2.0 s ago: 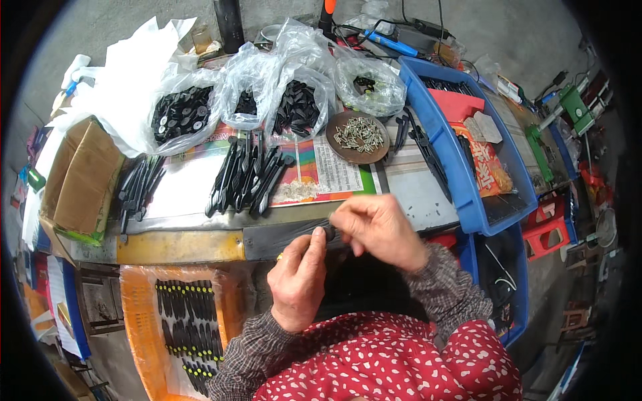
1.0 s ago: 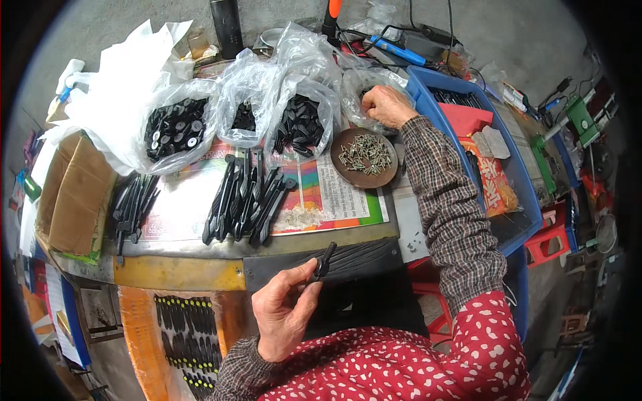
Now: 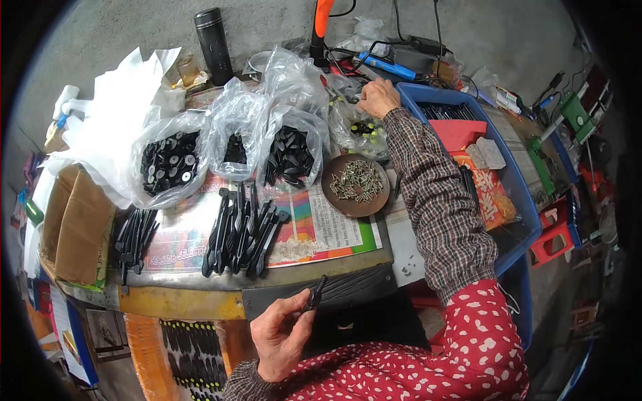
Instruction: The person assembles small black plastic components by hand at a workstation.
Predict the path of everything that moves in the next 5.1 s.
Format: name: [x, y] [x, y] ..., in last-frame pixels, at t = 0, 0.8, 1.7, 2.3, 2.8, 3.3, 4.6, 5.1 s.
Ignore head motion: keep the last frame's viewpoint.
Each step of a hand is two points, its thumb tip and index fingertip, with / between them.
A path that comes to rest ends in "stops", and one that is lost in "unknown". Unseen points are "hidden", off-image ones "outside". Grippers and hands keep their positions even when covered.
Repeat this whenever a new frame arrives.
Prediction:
black plastic compass assembly: [314, 297] [316, 297] [316, 293] [307, 304] [323, 321] [332, 325] stops
small black and yellow cap: hidden hidden hidden [336, 252] [334, 325] stops
left hand: [308, 315]/[303, 294] [307, 315]/[303, 296] [307, 311]/[304, 292] [301, 323]/[299, 303] [314, 336]/[316, 317] [323, 338]/[327, 320] stops
right hand: [360, 106]/[368, 95] [365, 81]/[370, 80] [359, 121]/[364, 117] [340, 251]/[341, 244] [340, 325]/[337, 316] [343, 329]/[343, 319] [343, 324]/[351, 297] [343, 322]/[348, 298]

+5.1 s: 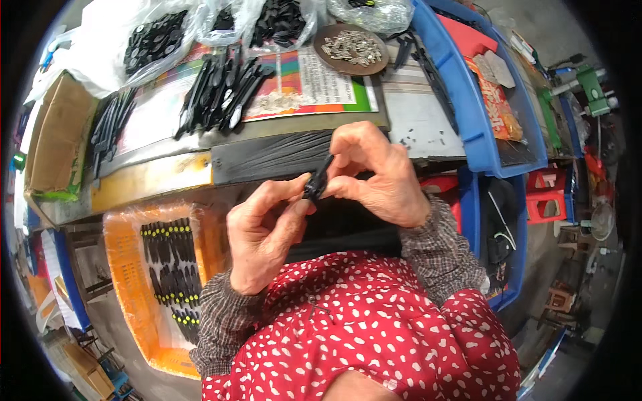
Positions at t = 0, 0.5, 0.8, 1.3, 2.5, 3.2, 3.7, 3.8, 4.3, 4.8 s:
right hand: [326, 187]/[333, 149] [325, 180]/[326, 148] [325, 187]/[314, 168] [327, 191]/[315, 176] [320, 188]/[309, 167] [318, 193]/[331, 155] [323, 194]/[329, 167] [321, 196]/[340, 162] [312, 210]/[325, 181] [308, 196]/[323, 183]

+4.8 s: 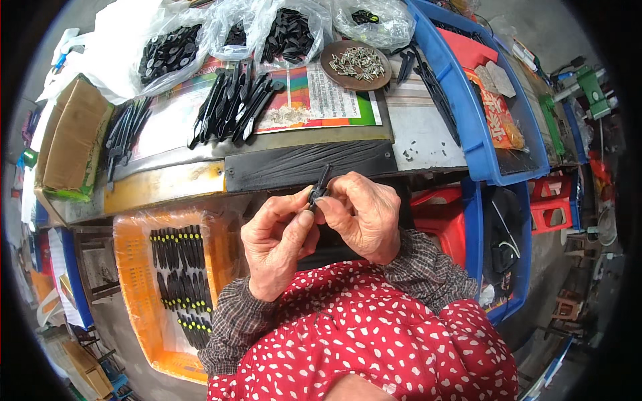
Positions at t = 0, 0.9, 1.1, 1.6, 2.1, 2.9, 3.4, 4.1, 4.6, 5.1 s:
black plastic compass assembly: [317, 193] [322, 200] [324, 196] [321, 197] [317, 196] [313, 195] [321, 197] [285, 225] [176, 300] [182, 323]
small black and yellow cap: [319, 198] [324, 203] hidden hidden hidden hidden hidden hidden [177, 297] [181, 320]
left hand: [306, 218]/[309, 195] [312, 222]/[315, 198] [310, 223]/[313, 199] [309, 223]/[311, 200] [306, 219]/[308, 197] [303, 219]/[304, 196] [313, 223]/[311, 196] [278, 243]/[272, 223] [177, 302]/[173, 297] [182, 326]/[177, 321]
right hand: [317, 204]/[331, 192] [325, 191]/[342, 131] [315, 214]/[328, 146] [311, 209]/[333, 195] [309, 211]/[329, 194] [304, 211]/[322, 196] [314, 204]/[325, 198] [325, 201]/[334, 196] [349, 180]/[354, 180] [344, 178]/[351, 178]

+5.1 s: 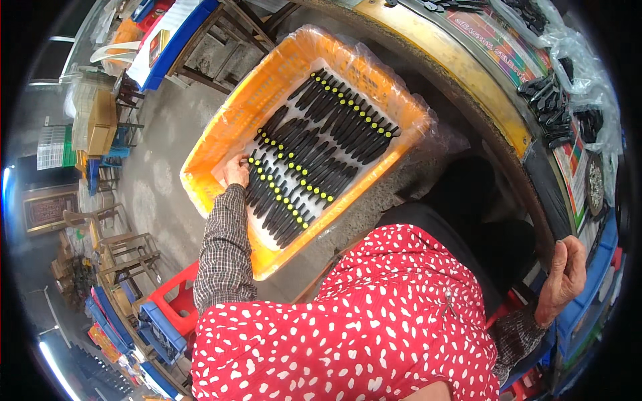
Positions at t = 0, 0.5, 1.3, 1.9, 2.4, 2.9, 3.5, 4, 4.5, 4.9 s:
bunch of pointed black plastic legs: [596, 244] [596, 244] [596, 244] [596, 244] [596, 244] [604, 224] hidden hidden [586, 237] [580, 232]
left hand: [245, 166]/[247, 158] [246, 164]/[248, 155] [500, 377]/[516, 366] unknown
right hand: [561, 244]/[561, 248] [560, 242]/[560, 247] [556, 247]/[564, 252] [579, 256]/[581, 264] [597, 230]/[599, 232] [587, 220]/[590, 218] [598, 200]/[599, 186] [598, 202]/[597, 194] [593, 231]/[597, 222] [603, 206]/[601, 206]

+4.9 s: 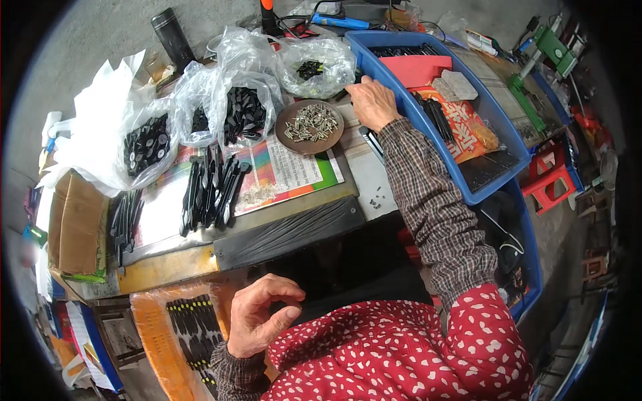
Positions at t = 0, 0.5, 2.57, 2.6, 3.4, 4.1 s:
black plastic leg with round head: hidden hidden [184, 179] [183, 179] [187, 176] [167, 160]
pointed black plastic leg: hidden hidden [341, 152] [341, 153] [340, 120] [287, 115]
bunch of pointed black plastic legs: [372, 142] [376, 138] [378, 126] stops
left hand: [300, 311]/[298, 295] [270, 293]/[268, 285] [177, 188]/[175, 186] [175, 190]/[173, 187] [182, 182]/[178, 180] [171, 164]/[167, 163]
right hand: [357, 96]/[357, 99] [352, 97]/[357, 94] [330, 145]/[340, 140] [329, 146]/[339, 142] [341, 129]/[347, 126] [282, 123]/[285, 114]

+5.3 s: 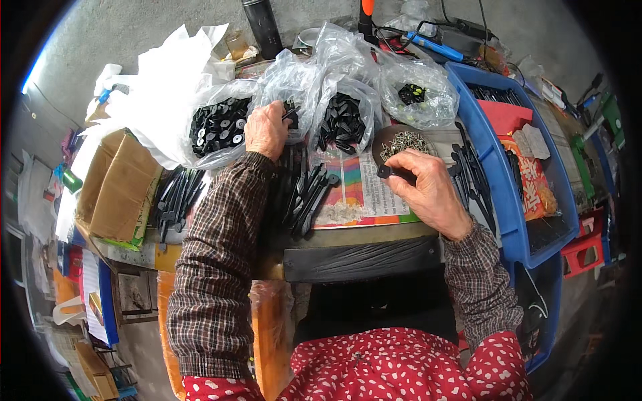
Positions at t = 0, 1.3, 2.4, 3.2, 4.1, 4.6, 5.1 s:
black plastic leg with round head: hidden [313, 247] [330, 255] [328, 258] [352, 286] [356, 284] [358, 283]
pointed black plastic leg: [395, 173] [361, 253] [365, 274] [366, 290] stops
left hand: [287, 122]/[278, 113] [339, 255]/[340, 241] [351, 265]/[352, 253] [351, 268]/[352, 256] [350, 291]/[351, 285] [356, 291]/[358, 283] [357, 289]/[361, 281]
right hand: [392, 178]/[393, 169] [359, 271]/[364, 254] [360, 288]/[367, 274] [361, 290]/[363, 285] [365, 291]/[362, 265] [362, 296]/[359, 268] [362, 298]/[359, 265]

